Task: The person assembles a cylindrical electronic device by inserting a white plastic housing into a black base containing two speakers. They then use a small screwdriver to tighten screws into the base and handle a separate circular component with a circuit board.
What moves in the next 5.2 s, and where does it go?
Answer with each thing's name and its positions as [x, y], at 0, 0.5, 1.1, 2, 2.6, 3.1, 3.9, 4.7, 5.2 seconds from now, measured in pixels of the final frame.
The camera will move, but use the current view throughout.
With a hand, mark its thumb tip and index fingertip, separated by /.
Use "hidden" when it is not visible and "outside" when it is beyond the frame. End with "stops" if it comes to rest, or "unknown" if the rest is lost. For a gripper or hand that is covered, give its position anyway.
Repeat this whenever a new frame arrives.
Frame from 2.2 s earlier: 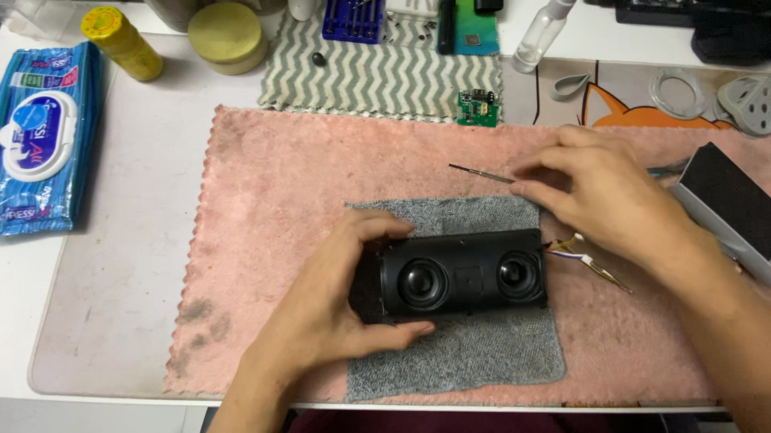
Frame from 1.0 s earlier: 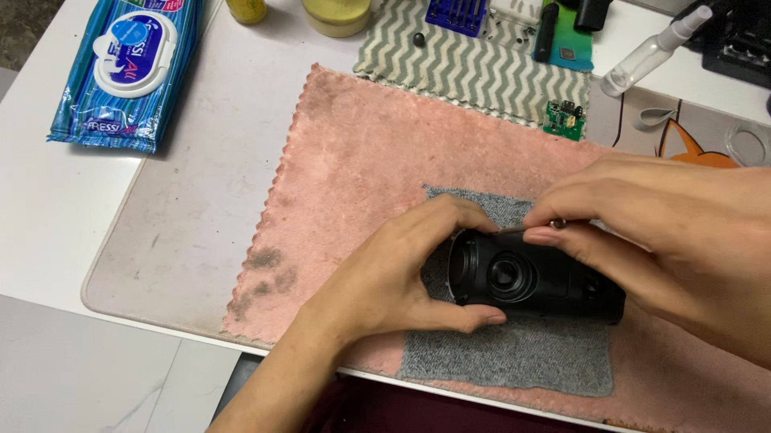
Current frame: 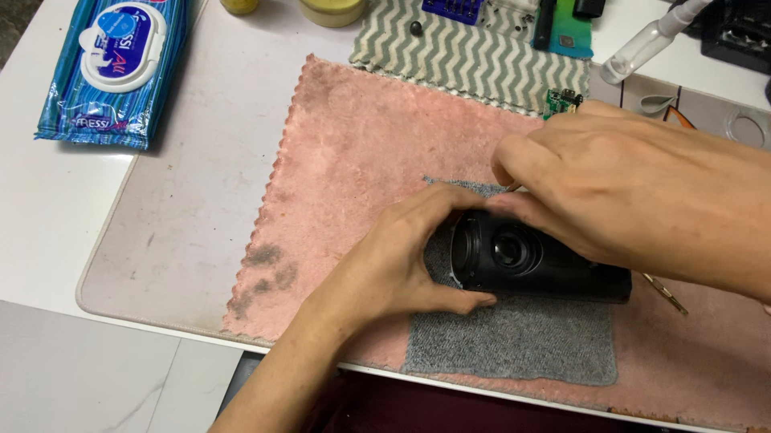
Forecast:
black cylindrical speaker unit: [536, 257] [532, 260] [546, 254] [557, 255] [553, 255] [556, 255] [562, 259] [571, 267] [574, 269]
small silver screwdriver: [511, 189] [516, 195] [524, 205] hidden hidden hidden hidden hidden [660, 256]
left hand: [493, 304]/[488, 210] [493, 301]/[486, 217] [504, 303]/[495, 207] [513, 289]/[514, 218] [512, 290]/[513, 217] [513, 289]/[515, 216] [521, 297]/[518, 220] [568, 316]/[568, 232] [571, 314]/[571, 233]
right hand: [498, 212]/[529, 192] [480, 211]/[547, 218] [540, 209]/[558, 199] [705, 283]/[654, 276] [622, 298]/[708, 312] [669, 286]/[701, 317] [622, 307]/[700, 311] [650, 344]/[671, 345] [693, 278]/[668, 254]

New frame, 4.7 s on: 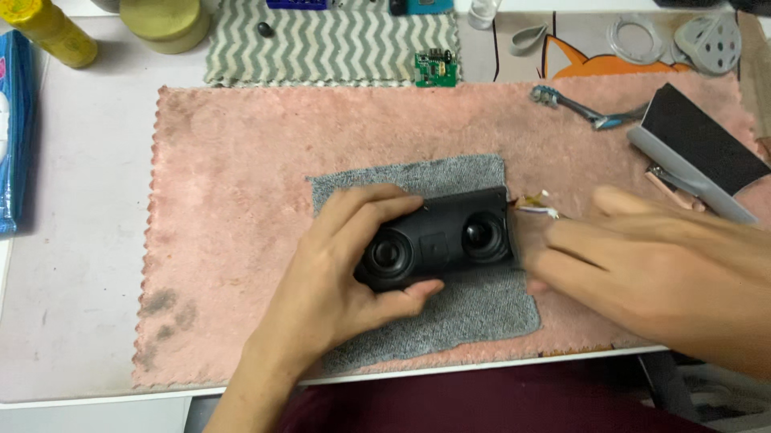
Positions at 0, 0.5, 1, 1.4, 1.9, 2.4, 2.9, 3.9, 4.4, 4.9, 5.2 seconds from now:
black cylindrical speaker unit: [431, 238] [431, 241] [429, 240] [426, 242] [424, 244] [424, 239] [449, 235] [461, 233] [463, 234] [438, 242] [417, 249]
small silver screwdriver: hidden [529, 201] [523, 199] [518, 198] hidden hidden hidden hidden hidden [550, 181] [496, 248]
left hand: [440, 287]/[419, 205] [438, 285]/[420, 206] [437, 289]/[416, 203] [436, 288]/[414, 204] [433, 292]/[413, 205] [433, 289]/[411, 202] [483, 295]/[445, 214] [499, 276]/[479, 229] [498, 281]/[473, 226] [458, 315]/[444, 179] [387, 303]/[377, 222]
right hand: [544, 289]/[567, 284] [561, 215]/[536, 197] [506, 212]/[597, 213] [521, 197]/[589, 210] [498, 207]/[583, 196] [507, 198]/[588, 191] [512, 202]/[555, 206] [519, 221]/[576, 226] [526, 214]/[584, 222] [529, 202]/[508, 159] [486, 259]/[475, 240]

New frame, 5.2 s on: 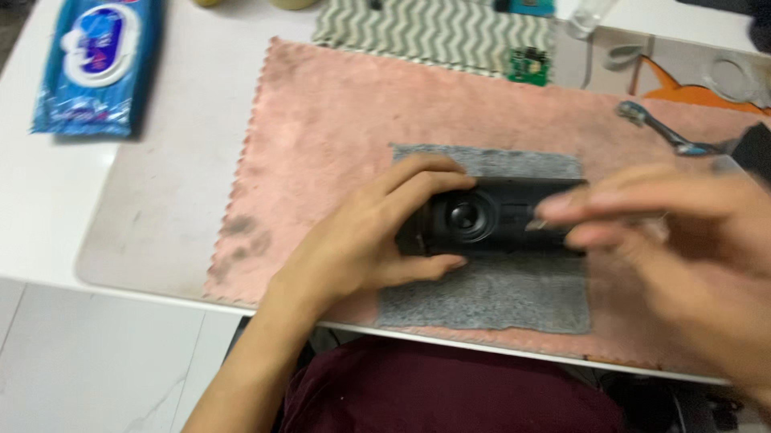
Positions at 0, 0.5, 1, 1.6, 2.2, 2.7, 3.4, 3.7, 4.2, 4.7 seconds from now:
black cylindrical speaker unit: [504, 216] [479, 208] [472, 215] [478, 205] [464, 197] [461, 195] [451, 210] [444, 211] [449, 208] [475, 198]
small silver screwdriver: [590, 224] [520, 215] [445, 206] [438, 205] [440, 193] hidden hidden hidden hidden hidden
left hand: [461, 263]/[471, 184] [458, 252]/[460, 164] [457, 250]/[455, 165] [455, 248]/[455, 161] [451, 248]/[455, 163] [452, 244]/[457, 161] [449, 259]/[452, 164] [448, 251]/[456, 171] [445, 252]/[453, 169] [446, 251]/[454, 163]
right hand: [577, 232]/[569, 213] [456, 221]/[442, 190] [445, 211]/[421, 162] [435, 200]/[436, 161] [445, 202]/[449, 193] [448, 209]/[445, 199] [454, 228]/[420, 191] [431, 240]/[421, 211] [450, 243]/[416, 220] [445, 231]/[431, 214]

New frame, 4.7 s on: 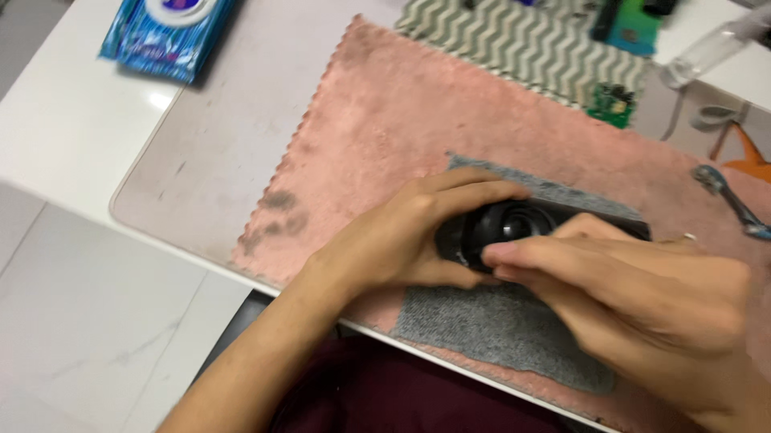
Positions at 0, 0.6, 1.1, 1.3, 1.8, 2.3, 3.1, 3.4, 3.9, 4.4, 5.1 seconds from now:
black cylindrical speaker unit: [542, 235] [574, 238] [574, 238] [576, 243] [571, 239] [575, 241] [564, 243] [561, 243] [559, 231] [553, 227] [569, 235]
small silver screwdriver: hidden [657, 281] hidden hidden hidden hidden hidden [585, 285] [607, 269] [628, 254] outside
left hand: [497, 283]/[527, 192] [524, 279]/[540, 190] [526, 282]/[541, 191] [521, 290]/[542, 200] [516, 288]/[540, 199] [519, 289]/[543, 200] [509, 290]/[535, 198] [509, 288]/[533, 197] [518, 272]/[522, 180] [518, 266]/[520, 166] [514, 280]/[529, 191]
right hand: [505, 264]/[498, 244] [631, 291]/[602, 252] [596, 275]/[625, 240] [699, 319]/[622, 250] [615, 325]/[584, 300] [603, 312]/[604, 279] [611, 304]/[602, 259] [584, 302]/[604, 270] [579, 276]/[607, 262] [619, 257]/[637, 235] outside

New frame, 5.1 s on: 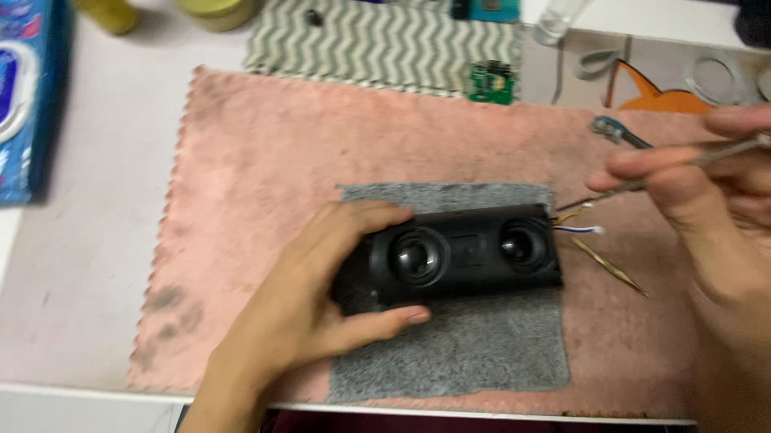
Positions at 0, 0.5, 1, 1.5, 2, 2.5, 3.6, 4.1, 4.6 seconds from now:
black cylindrical speaker unit: [461, 254] [471, 237] stops
small silver screwdriver: [657, 176] [670, 180] [661, 186] [628, 206] [610, 217] stops
left hand: [420, 320]/[409, 218] [428, 296]/[405, 194] [427, 291]/[398, 186] stops
right hand: [666, 154]/[706, 119] [649, 166]/[694, 155] [642, 170]/[682, 158] [592, 197]/[578, 196] [571, 204]/[584, 210] [573, 201]/[589, 207] [572, 203]/[592, 209] [574, 203]/[598, 206] [568, 205]/[583, 210]

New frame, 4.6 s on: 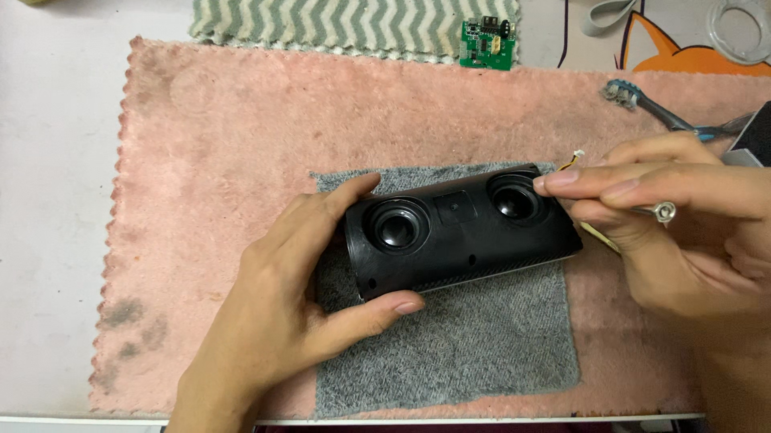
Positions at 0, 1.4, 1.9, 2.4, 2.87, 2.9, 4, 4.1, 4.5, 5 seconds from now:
black cylindrical speaker unit: [458, 233] [458, 241] [458, 245] [458, 250] [455, 271] [455, 277] [443, 268] [441, 272] [435, 291] [437, 292]
small silver screwdriver: [629, 208] [631, 205] [633, 215] [663, 188] [657, 173] [651, 180] [509, 201] [505, 206] [489, 222] [488, 238]
left hand: [413, 307]/[376, 182] [415, 321]/[382, 200] [417, 324]/[389, 208] [418, 336]/[388, 214] [416, 346]/[393, 241] [414, 346]/[396, 246] [411, 344]/[374, 224] [411, 346]/[374, 225] [408, 362]/[377, 242] [409, 367]/[382, 251]
right hand: [574, 193]/[592, 200] [584, 192]/[616, 191] [582, 197]/[619, 199] [719, 168]/[648, 172] [690, 152]/[677, 147] [682, 158]/[675, 152] [456, 207]/[535, 218] [448, 204]/[546, 224] [454, 256]/[568, 241] [446, 279]/[583, 269]

